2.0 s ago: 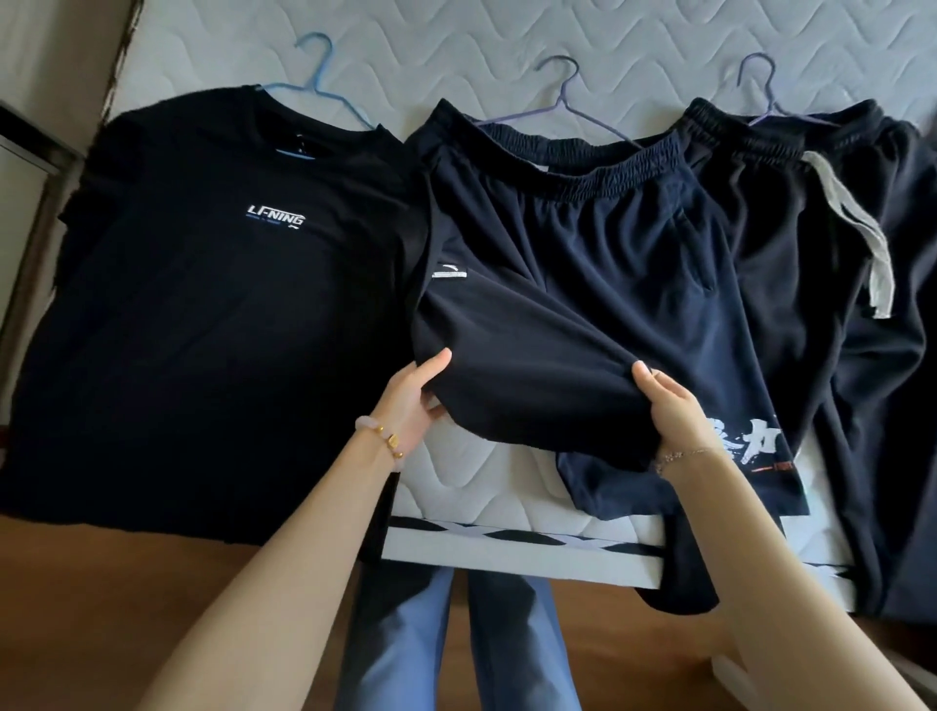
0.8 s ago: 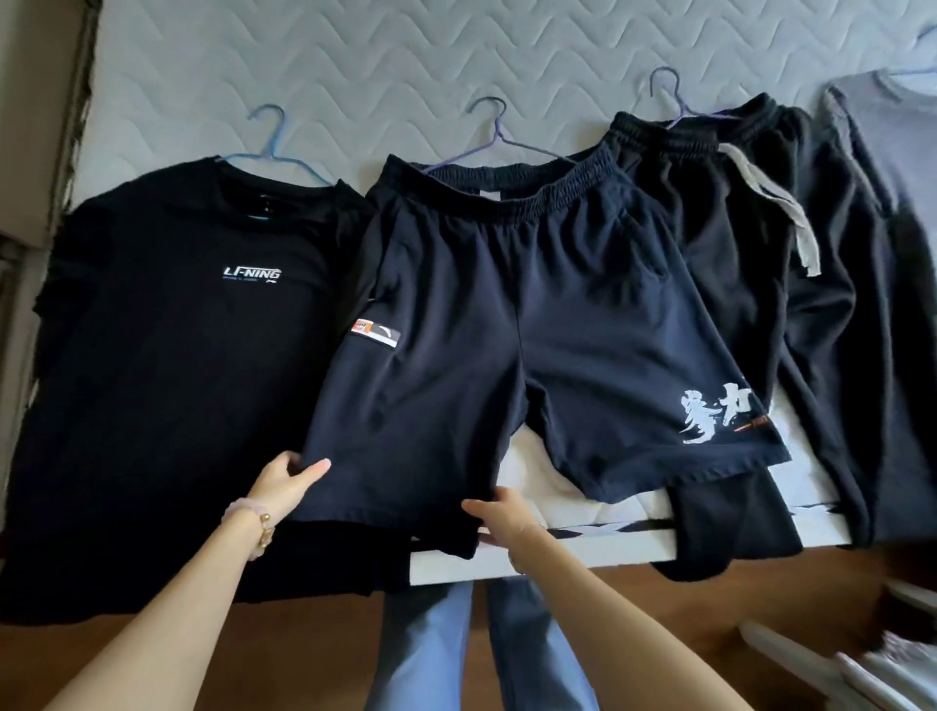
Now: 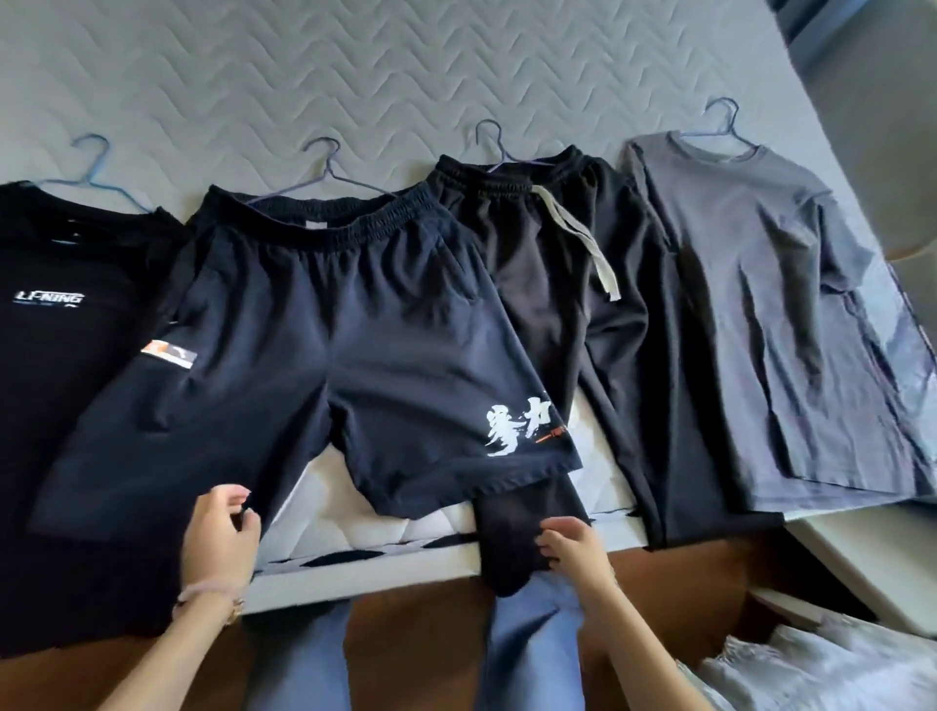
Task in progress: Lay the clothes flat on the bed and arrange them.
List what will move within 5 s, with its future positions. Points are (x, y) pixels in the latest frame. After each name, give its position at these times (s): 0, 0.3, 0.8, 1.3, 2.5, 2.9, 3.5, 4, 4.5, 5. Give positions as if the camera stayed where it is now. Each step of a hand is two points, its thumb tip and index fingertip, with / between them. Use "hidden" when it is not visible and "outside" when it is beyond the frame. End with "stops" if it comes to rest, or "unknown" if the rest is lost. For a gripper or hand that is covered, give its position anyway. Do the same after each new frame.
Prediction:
black drawstring sweatpants on purple hanger: (586, 337) (586, 337) (586, 340) (580, 341) (603, 340) (590, 349) (596, 346) (597, 345) (610, 351) (619, 358)
left hand: (243, 517)/(242, 500) (491, 552)/(478, 544) (492, 518)/(509, 536) (488, 532)/(482, 528) (602, 490)/(615, 488) (541, 494)/(541, 495) (558, 491)/(555, 489) (504, 488)/(507, 483) (501, 537)/(499, 554) (546, 652)/(506, 635)
right hand: (542, 544)/(533, 534) (624, 531)/(619, 520) (595, 498)/(622, 518) (617, 497)/(615, 507) (595, 450)/(593, 460) (595, 447)/(582, 450) (608, 449)/(580, 458) (607, 446)/(602, 456) (610, 543)/(587, 538) (617, 609)/(586, 599)

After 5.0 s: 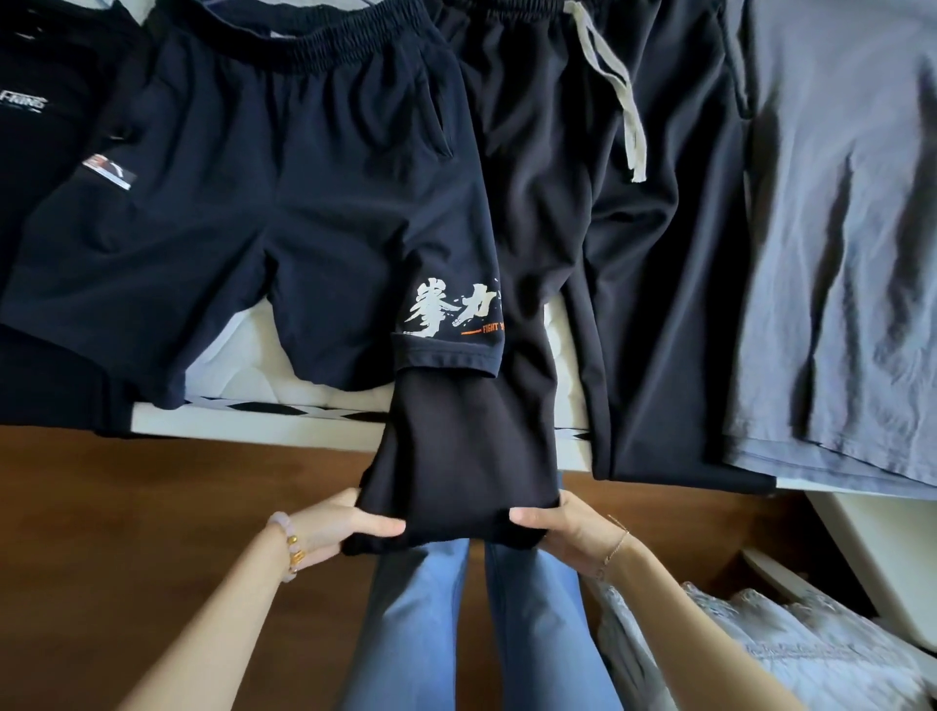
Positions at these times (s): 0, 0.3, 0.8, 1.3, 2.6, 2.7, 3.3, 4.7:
black drawstring sweatpants on purple hanger: (586, 242) (586, 236) (591, 241) (589, 236) (551, 244) stops
gray cat-print T-shirt on blue hanger: (849, 220) (849, 220) (849, 220) (849, 220) (849, 220) (853, 224) (859, 222) (833, 236)
left hand: (413, 539)/(399, 515) (359, 510)/(343, 489) (465, 400)/(468, 386) (622, 434)/(594, 434) (724, 398)/(699, 388) (732, 402)/(701, 392) (747, 416)/(735, 421) (757, 425)/(728, 419)
right hand: (502, 520)/(490, 504) (524, 524)/(525, 509) (660, 465)/(652, 450) (758, 474)/(765, 476) outside outside outside outside

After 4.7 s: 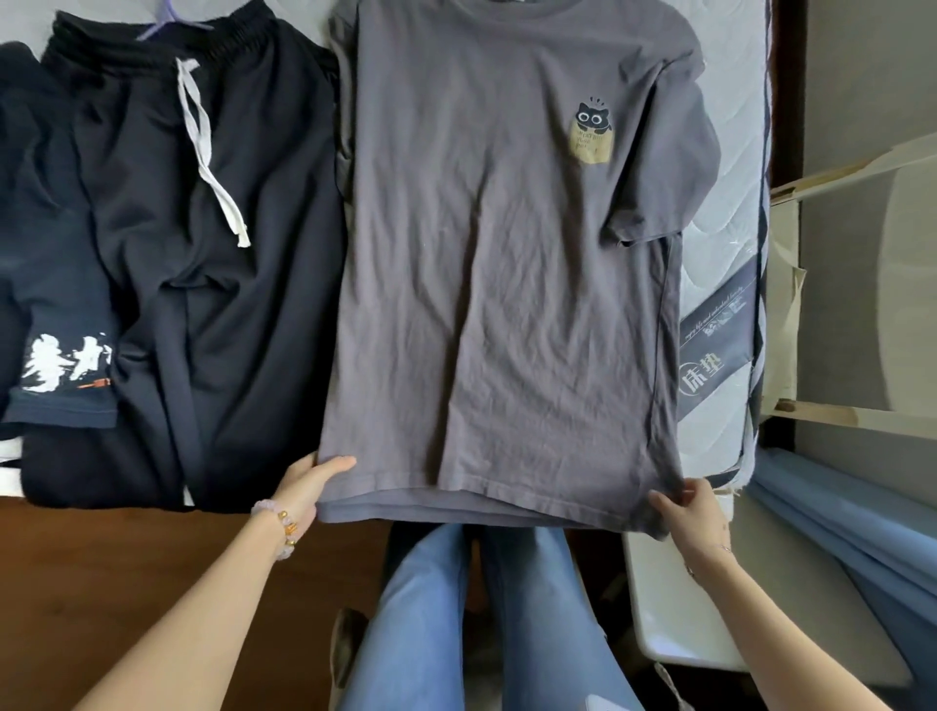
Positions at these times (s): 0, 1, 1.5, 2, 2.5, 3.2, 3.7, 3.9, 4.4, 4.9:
gray cat-print T-shirt on blue hanger: (505, 257) (506, 259) (510, 270) (505, 279) (504, 281) (516, 281) (516, 281) (516, 281) (528, 266) (527, 253)
left hand: (357, 460)/(354, 452) (296, 459)/(283, 446) (343, 418)/(339, 412) (334, 239)/(354, 248) (340, 238)/(352, 243) (305, 305)/(306, 297) (348, 248)/(362, 244) (337, 190)/(348, 183) (314, 184)/(311, 167) (314, 203)/(311, 165)
right hand: (650, 493)/(670, 490) (721, 508)/(729, 520) (691, 449)/(700, 441) (664, 214)/(686, 237) (785, 142)/(807, 126) (639, 280)/(628, 273) (668, 156)/(651, 147) (657, 70)/(647, 63) (598, 45)/(612, 6) (597, 10)/(607, 29)

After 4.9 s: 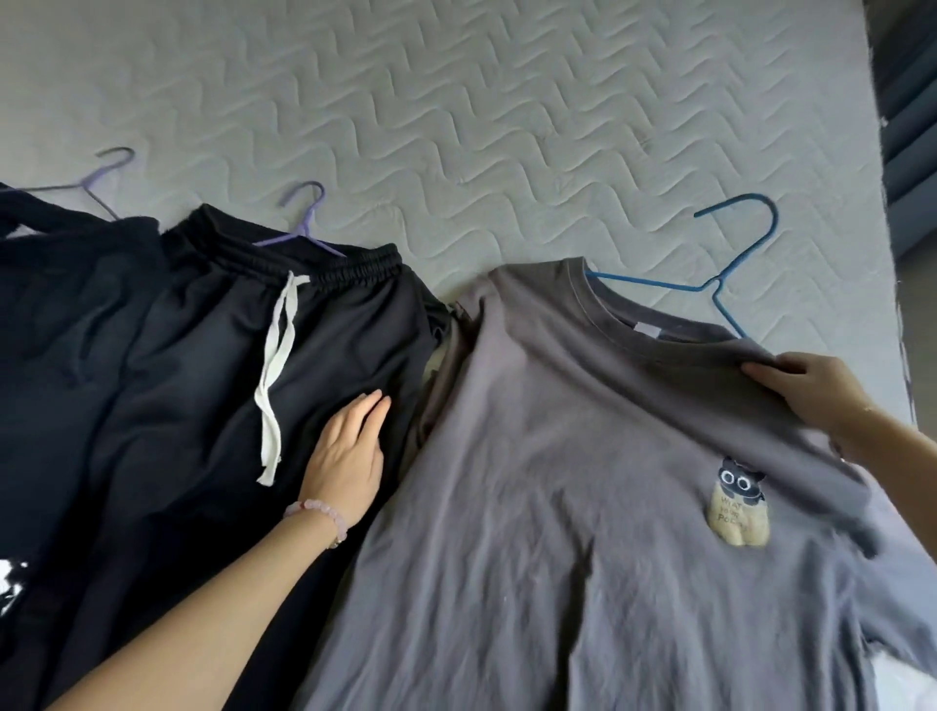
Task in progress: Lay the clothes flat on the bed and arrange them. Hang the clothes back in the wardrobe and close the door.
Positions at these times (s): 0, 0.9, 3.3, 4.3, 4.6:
gray cat-print T-shirt on blue hanger: (593, 550) outside outside outside outside

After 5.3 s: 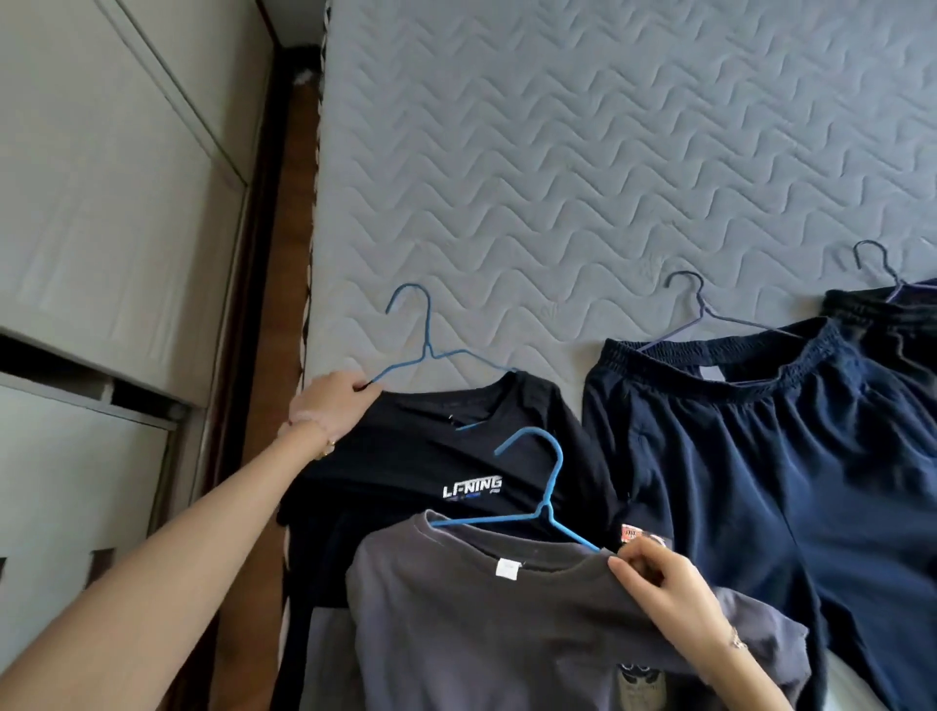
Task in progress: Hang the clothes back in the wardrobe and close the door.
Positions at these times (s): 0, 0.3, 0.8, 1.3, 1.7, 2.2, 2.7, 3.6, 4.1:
black Li-Ning T-shirt on blue hanger: (417, 476) (300, 566) hidden hidden hidden hidden hidden hidden hidden
gray cat-print T-shirt on blue hanger: (520, 652) outside outside hidden hidden hidden hidden hidden hidden
left hand: (375, 382)/(361, 411) (212, 484)/(198, 535) unknown
right hand: (608, 570)/(614, 568) (591, 631)/(585, 651) outside unknown

